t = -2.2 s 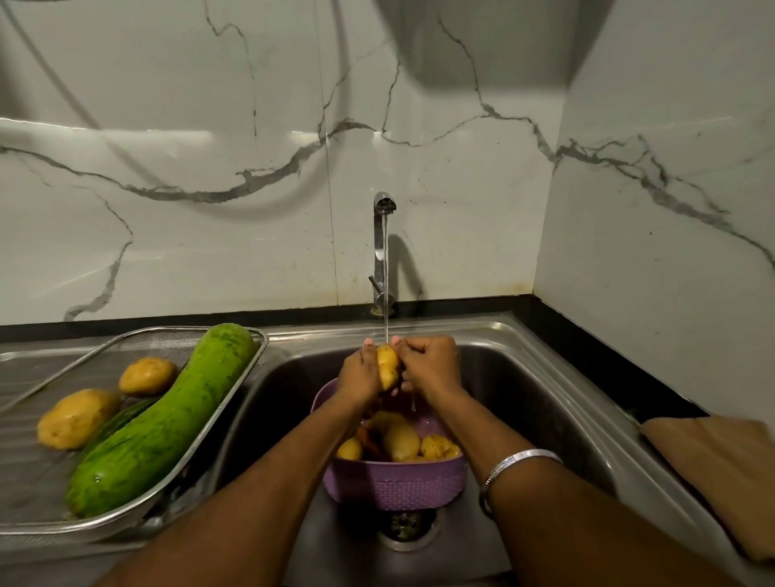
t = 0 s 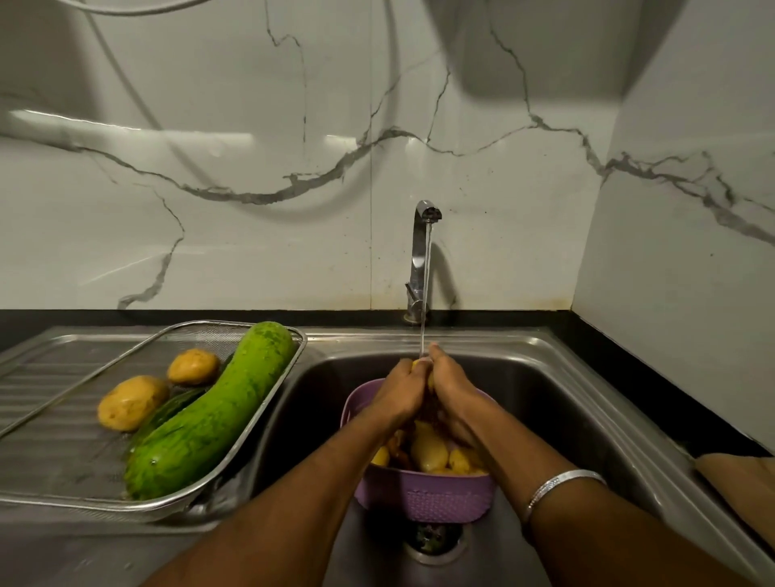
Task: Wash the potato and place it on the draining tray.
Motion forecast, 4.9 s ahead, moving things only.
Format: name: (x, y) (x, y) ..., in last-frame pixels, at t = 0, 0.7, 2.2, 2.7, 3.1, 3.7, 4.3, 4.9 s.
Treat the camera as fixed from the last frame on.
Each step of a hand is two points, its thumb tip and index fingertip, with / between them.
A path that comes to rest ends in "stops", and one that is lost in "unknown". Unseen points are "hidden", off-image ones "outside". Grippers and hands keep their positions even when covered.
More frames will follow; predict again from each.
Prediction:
yellow oval potato: (421, 364) (414, 367) (405, 358) (423, 348) (415, 351) (418, 368) (420, 367) (426, 356)
left hand: (424, 354)/(426, 362) (409, 355)/(420, 367) (405, 347)/(416, 367) (427, 347)/(422, 329) (421, 357)/(410, 338) (405, 345)/(415, 351) (403, 343)/(416, 347) (411, 339)/(426, 371)
right hand: (427, 344)/(407, 369) (416, 343)/(396, 373) (430, 367)/(460, 381) (433, 328)/(408, 359) (427, 350)/(415, 362) (423, 354)/(417, 352) (421, 346)/(421, 352) (438, 323)/(432, 355)

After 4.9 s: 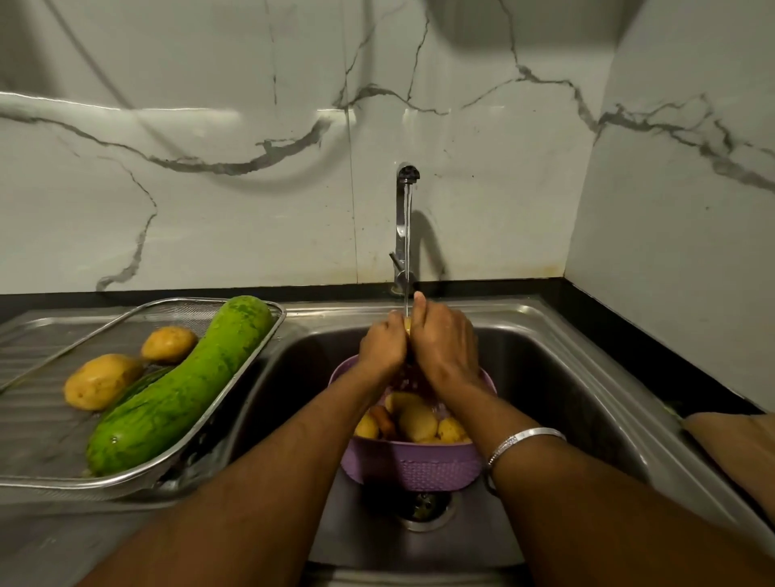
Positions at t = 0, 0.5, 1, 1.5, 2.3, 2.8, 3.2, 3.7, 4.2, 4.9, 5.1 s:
yellow oval potato: (408, 326) (401, 324) (414, 310) (410, 343) (346, 303) (168, 338) (162, 346) stops
yellow oval potato: (417, 421) (417, 421) (417, 421) (417, 421) (417, 421) (417, 421) (417, 421) (420, 420) (414, 404) (421, 339) (406, 337)
left hand: (395, 309)/(411, 341) (384, 295)/(393, 321) (394, 294)/(409, 312) (410, 327)/(410, 342) (353, 317)/(343, 275) (174, 349)/(163, 321) (233, 257)/(228, 235) (406, 403)/(398, 393) (418, 408)/(403, 390) (408, 340)/(423, 338) (411, 348)/(421, 336)
right hand: (421, 292)/(417, 325) (416, 303)/(404, 330) (444, 274)/(426, 315) (423, 314)/(417, 346) (428, 320)/(416, 363) (418, 339)/(412, 368) (413, 352)/(412, 374) (427, 365)/(433, 378) (422, 378)/(432, 380) (416, 327)/(412, 323) (404, 324)/(406, 321)

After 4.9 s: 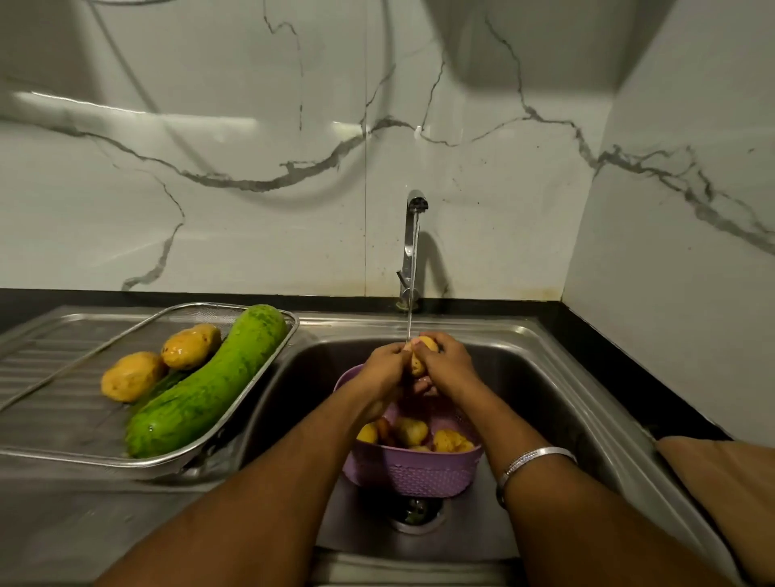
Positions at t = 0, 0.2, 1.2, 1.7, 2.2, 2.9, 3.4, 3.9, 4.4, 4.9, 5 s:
yellow oval potato: (423, 355) (409, 352) (401, 360) (401, 357) (400, 356) (408, 354) (405, 356) stops
left hand: (411, 355)/(424, 353) (413, 362)/(423, 351) (406, 365)/(407, 352) (406, 356)/(408, 342) (404, 361)/(405, 346) (409, 368)/(410, 340) (410, 369)/(411, 350) (413, 370)/(411, 349) (412, 370)/(410, 355) (413, 380)/(407, 354) (411, 381)/(404, 351)
right hand: (418, 342)/(415, 338) (407, 339)/(409, 337) (412, 343)/(412, 354) (404, 337)/(407, 350) (410, 341)/(409, 345) (401, 338)/(409, 352) (404, 339)/(406, 351) (408, 338)/(407, 346) (418, 343)/(415, 357) (417, 337)/(415, 354) (408, 342)/(408, 352)

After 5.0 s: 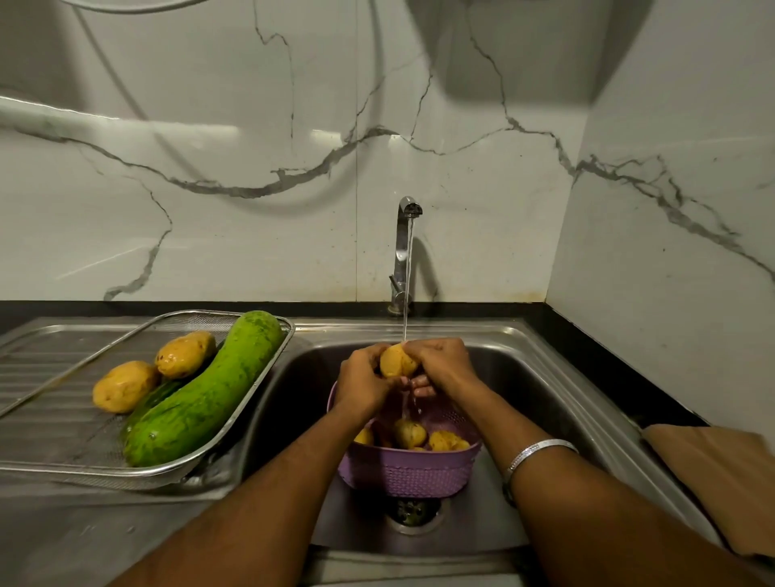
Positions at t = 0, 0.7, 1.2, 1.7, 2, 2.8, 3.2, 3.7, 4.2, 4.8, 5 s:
left hand: (407, 382)/(399, 353) (420, 386)/(404, 354) (417, 382)/(409, 354) (409, 376)/(397, 339) (404, 377)/(393, 337) (413, 374)/(404, 346) (416, 371)/(404, 347) (420, 366)/(405, 349) (409, 366)/(404, 365) (415, 361)/(413, 366) (413, 358)/(410, 367)
right hand: (403, 344)/(403, 354) (399, 346)/(404, 352) (398, 343)/(403, 345) (400, 336)/(405, 351) (405, 337)/(399, 347) (408, 335)/(404, 347) (405, 334)/(404, 346) (408, 335)/(405, 347) (404, 352)/(401, 334) stops

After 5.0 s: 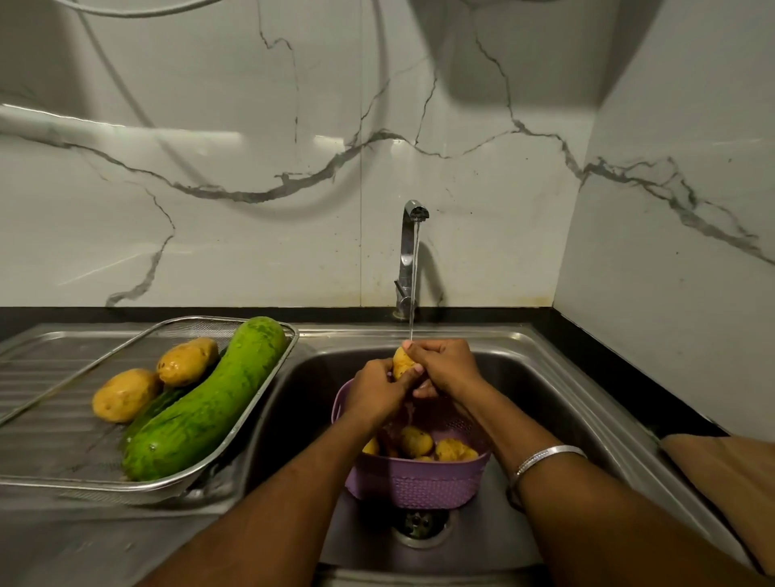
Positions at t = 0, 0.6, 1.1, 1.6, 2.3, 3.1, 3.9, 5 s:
left hand: (419, 364)/(415, 373) (423, 368)/(412, 378) (419, 364)/(412, 377) (424, 363)/(414, 369) (417, 362)/(420, 351) (413, 353)/(423, 340) (417, 363)/(405, 336) (412, 352)/(422, 343)
right hand: (406, 342)/(405, 344) (401, 350)/(401, 353) (403, 338)/(406, 345) (415, 353)/(408, 348) (410, 341)/(409, 361) (415, 330)/(415, 350) (412, 336)/(406, 332) (409, 338)/(411, 335)

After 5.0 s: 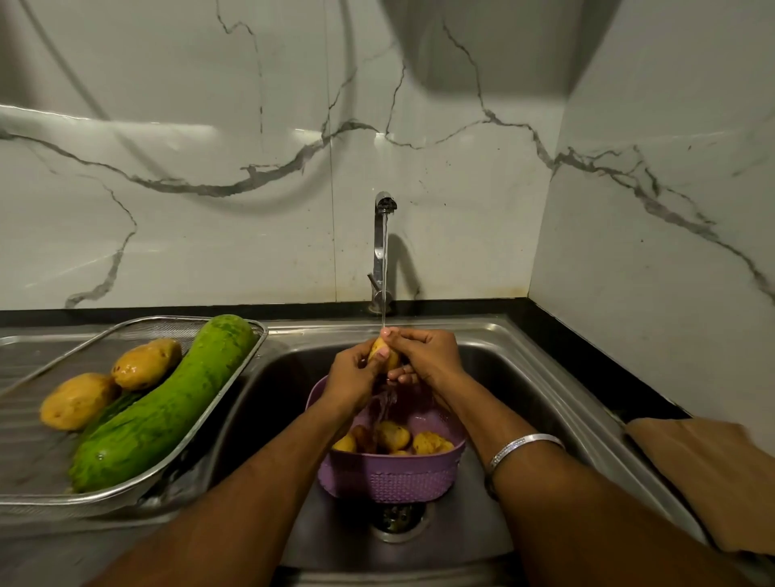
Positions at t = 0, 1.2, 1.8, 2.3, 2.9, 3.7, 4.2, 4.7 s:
left hand: (386, 347)/(395, 337) (368, 339)/(386, 348) (361, 340)/(388, 366) (360, 339)/(388, 365) (360, 340)/(388, 364) (366, 346)/(377, 341) (383, 342)/(381, 331) (380, 330)/(394, 345)
right hand: (382, 333)/(385, 330) (386, 340)/(384, 325) (386, 337)/(381, 334) (386, 341)/(383, 329) (393, 336)/(386, 334) (377, 347)/(380, 330) (400, 336)/(397, 350) (405, 329)/(404, 339)

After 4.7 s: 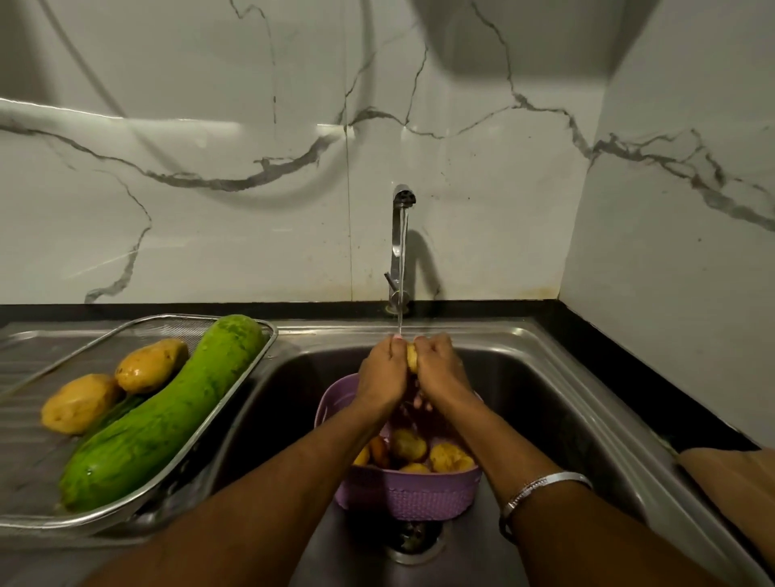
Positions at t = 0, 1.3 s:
left hand: (397, 334)/(411, 349) (398, 355)/(414, 362)

